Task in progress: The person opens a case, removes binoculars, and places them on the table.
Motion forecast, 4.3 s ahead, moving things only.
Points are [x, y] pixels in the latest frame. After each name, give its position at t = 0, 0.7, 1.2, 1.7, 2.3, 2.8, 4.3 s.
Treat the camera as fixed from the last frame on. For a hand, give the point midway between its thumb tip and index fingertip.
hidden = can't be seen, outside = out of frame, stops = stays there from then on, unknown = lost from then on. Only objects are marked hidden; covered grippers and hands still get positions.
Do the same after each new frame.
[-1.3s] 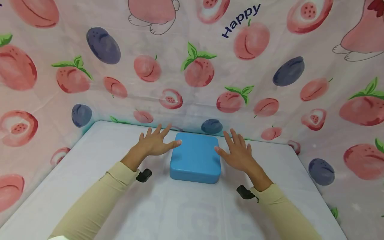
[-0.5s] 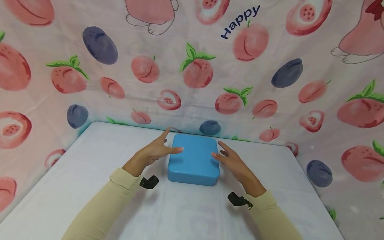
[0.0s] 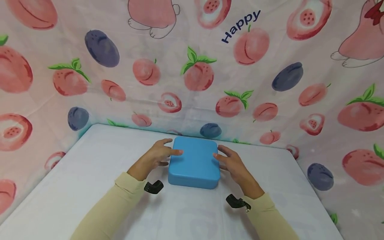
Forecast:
left hand: [178, 145] [176, 150] [173, 152] [174, 151] [176, 152] [176, 152] [180, 150]
right hand: [217, 150] [217, 154] [216, 156] [218, 155] [218, 156] [217, 158] [218, 151]

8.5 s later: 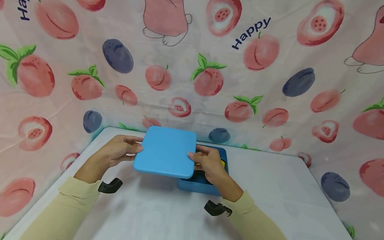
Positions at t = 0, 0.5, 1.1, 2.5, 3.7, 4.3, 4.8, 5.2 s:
blue square case lid: [166, 151] [160, 151] [154, 152] [144, 151] [136, 148] [134, 148] [132, 151] [131, 153]
left hand: [145, 143] [139, 143] [133, 143] [124, 142] [115, 140] [115, 140] [114, 143] [114, 145]
right hand: [191, 150] [185, 149] [181, 149] [171, 148] [161, 146] [159, 146] [157, 149] [155, 150]

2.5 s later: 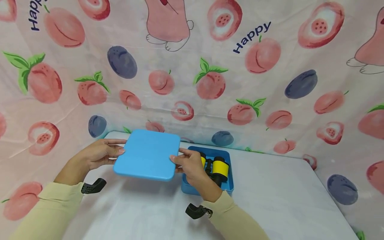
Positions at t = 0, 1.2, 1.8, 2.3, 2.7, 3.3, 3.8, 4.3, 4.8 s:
blue square case lid: [148, 154] [139, 151] [137, 152] [136, 154] [135, 156] [134, 158] [134, 159] [133, 161] [133, 163]
left hand: [128, 146] [120, 144] [120, 144] [118, 147] [118, 148] [118, 150] [118, 152] [117, 153] [117, 156]
right hand: [175, 151] [164, 149] [162, 149] [160, 152] [158, 153] [158, 156] [158, 157] [158, 159] [157, 160]

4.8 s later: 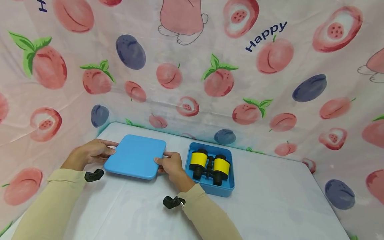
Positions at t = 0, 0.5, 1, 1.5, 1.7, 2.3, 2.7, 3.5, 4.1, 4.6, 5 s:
left hand: [120, 148] [120, 150] [119, 151] [118, 151] [122, 146] [145, 143] [167, 146] [196, 148] [192, 149] [190, 156] [190, 156]
right hand: [160, 155] [161, 156] [160, 158] [162, 157] [159, 154] [169, 149] [184, 149] [209, 151] [212, 154] [208, 161] [206, 165]

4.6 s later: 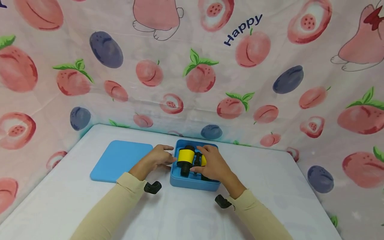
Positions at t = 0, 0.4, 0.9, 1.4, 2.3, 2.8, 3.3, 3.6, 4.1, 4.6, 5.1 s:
yellow and black binoculars: [197, 162] [197, 162] [197, 162] [196, 161] [198, 156] [199, 153] [201, 151] [204, 152] [210, 152] [218, 153] [224, 153]
right hand: [195, 157] [193, 162] [193, 163] [192, 161] [194, 156] [196, 152] [198, 151] [202, 151] [208, 152] [215, 153] [221, 153]

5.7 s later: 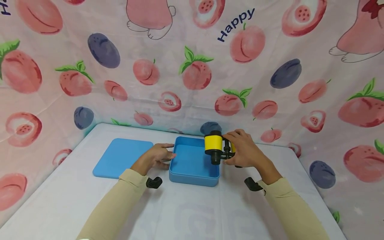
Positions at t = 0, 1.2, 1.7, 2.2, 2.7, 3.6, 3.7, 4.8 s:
yellow and black binoculars: [226, 149] [235, 148] [239, 149] [243, 150] [245, 151] [245, 153] [245, 153] [245, 157]
right hand: [224, 148] [232, 148] [236, 149] [240, 150] [243, 151] [242, 154] [242, 154] [243, 157]

